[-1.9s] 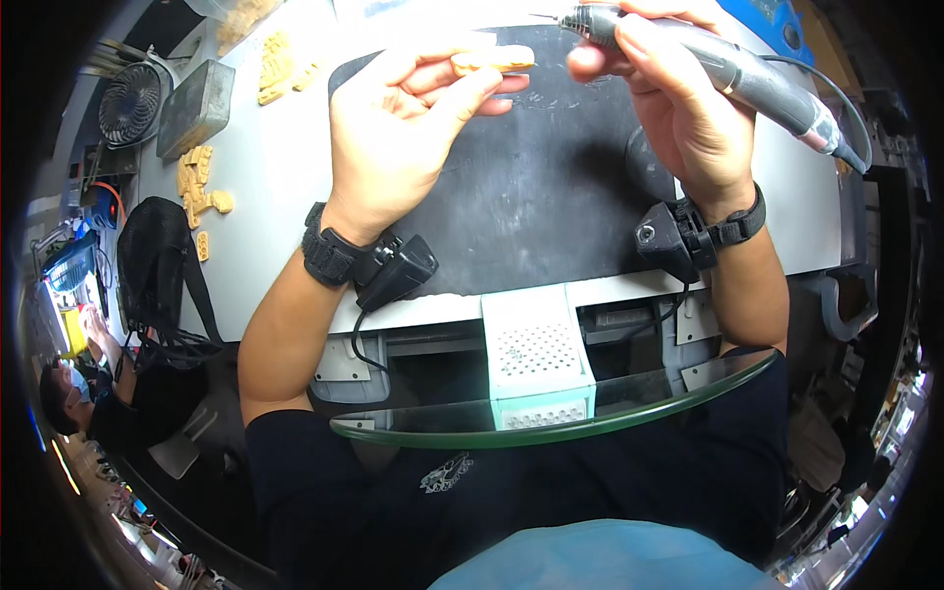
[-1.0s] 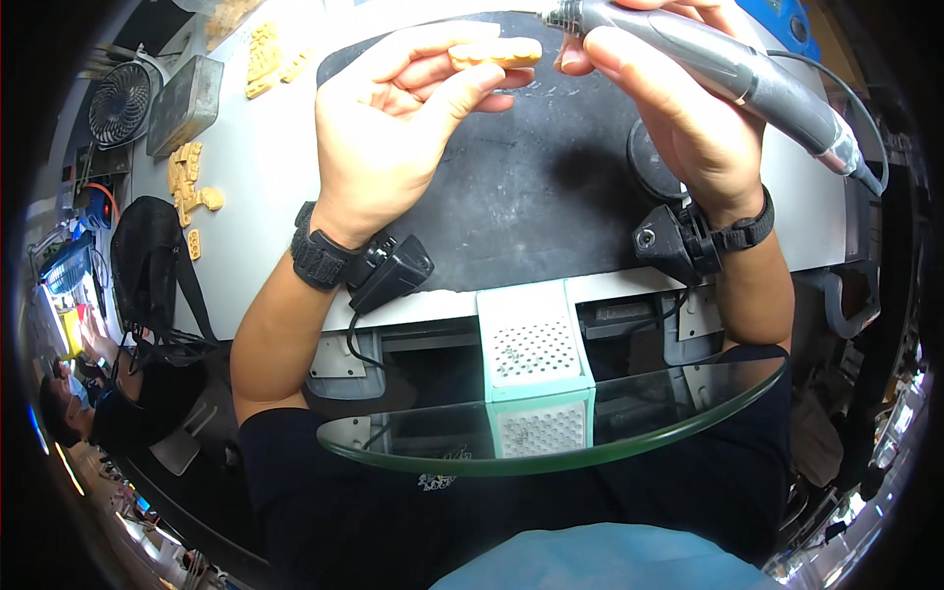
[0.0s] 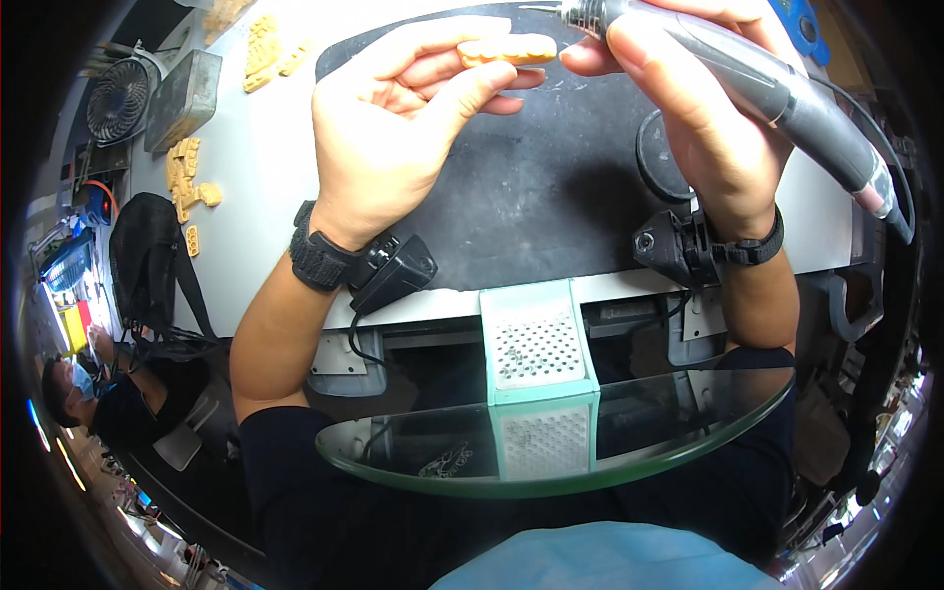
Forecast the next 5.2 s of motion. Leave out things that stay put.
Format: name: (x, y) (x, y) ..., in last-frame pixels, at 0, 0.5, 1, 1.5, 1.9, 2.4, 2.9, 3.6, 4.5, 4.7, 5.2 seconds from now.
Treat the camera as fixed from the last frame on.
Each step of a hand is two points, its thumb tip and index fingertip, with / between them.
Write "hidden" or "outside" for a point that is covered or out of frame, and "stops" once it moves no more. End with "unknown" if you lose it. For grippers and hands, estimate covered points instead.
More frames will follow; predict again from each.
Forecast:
gray corded rotary tool: (749, 78) (753, 67) (750, 85) (746, 91) (749, 88) (758, 83) (768, 81) (783, 78) (742, 83) (761, 81) (756, 58)
left hand: (482, 67)/(488, 31) (484, 67)/(485, 26) (489, 74)/(496, 28) (477, 76)/(476, 29) (477, 72)/(476, 27) (484, 72)/(489, 33) (485, 66)/(486, 33) (485, 70)/(485, 30) (497, 83)/(498, 43) (506, 84)/(509, 51) (508, 89)/(510, 52)
right hand: (619, 81)/(596, 21) (627, 55)/(611, 24) (647, 86)/(643, 31) (623, 94)/(624, 27) (623, 89)/(621, 18) (635, 31)/outside unknown

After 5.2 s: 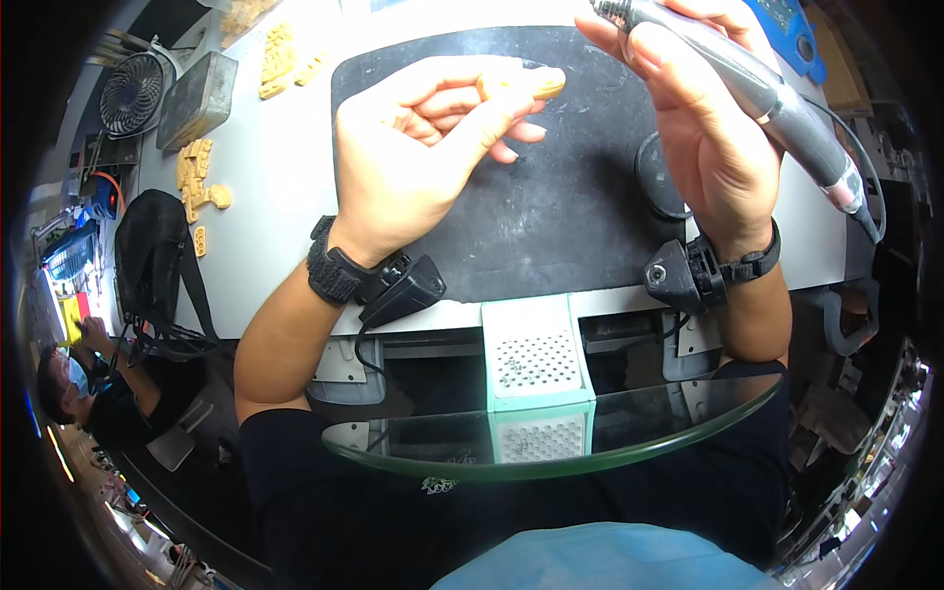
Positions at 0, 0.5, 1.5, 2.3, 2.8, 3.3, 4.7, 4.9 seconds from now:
gray corded rotary tool: (749, 83) (753, 96) (761, 117) (760, 112) (754, 130) (754, 132) (752, 152) (750, 155)
right hand: (650, 64)/(635, 31) (652, 66)/(654, 13) (625, 82)/(649, 48) (612, 89)/(632, 48) (617, 119)/(631, 68) (621, 106)/(639, 69) (605, 133)/(635, 81) (601, 134)/(632, 85)

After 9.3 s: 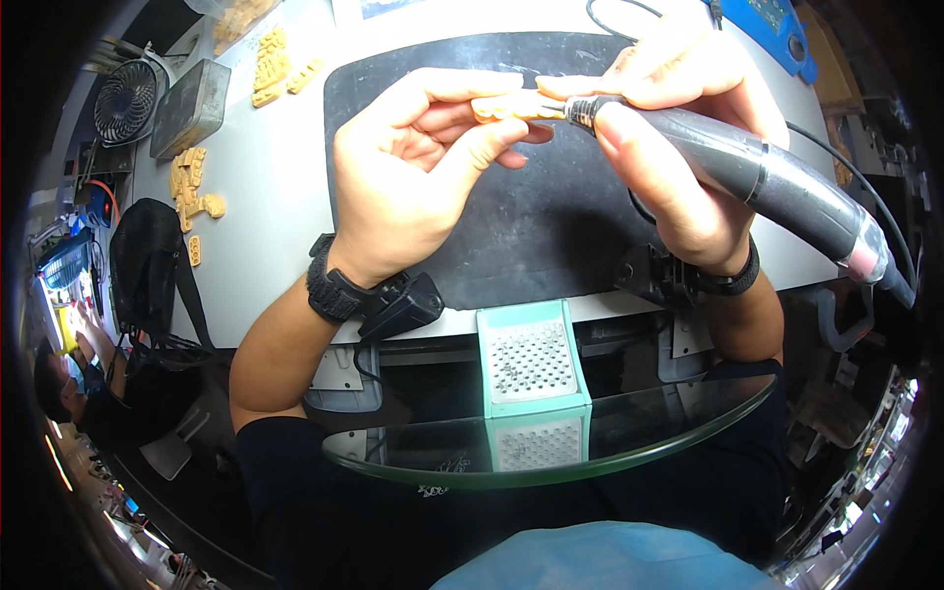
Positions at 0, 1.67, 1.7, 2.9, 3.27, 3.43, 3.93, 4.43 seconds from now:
small yellow carved piece: (516, 106) (495, 76) (497, 77) (502, 83) (499, 86) (501, 91) (499, 86) (507, 93)
gray corded rotary tool: (742, 167) (733, 122) (734, 128) (741, 155) (735, 156) (734, 157) (732, 150) (741, 149)
left hand: (502, 124)/(509, 87) (483, 95)/(486, 54) (484, 97)/(485, 55) (494, 112)/(491, 67) (495, 115)/(488, 72) (497, 117)/(493, 74) stops
right hand: (599, 141)/(636, 93) (599, 94)/(621, 60) (600, 100)/(622, 68) (594, 140)/(630, 76) (567, 132)/(596, 74) (585, 142)/(624, 92) (597, 123)/(615, 83) (592, 116)/(632, 62)

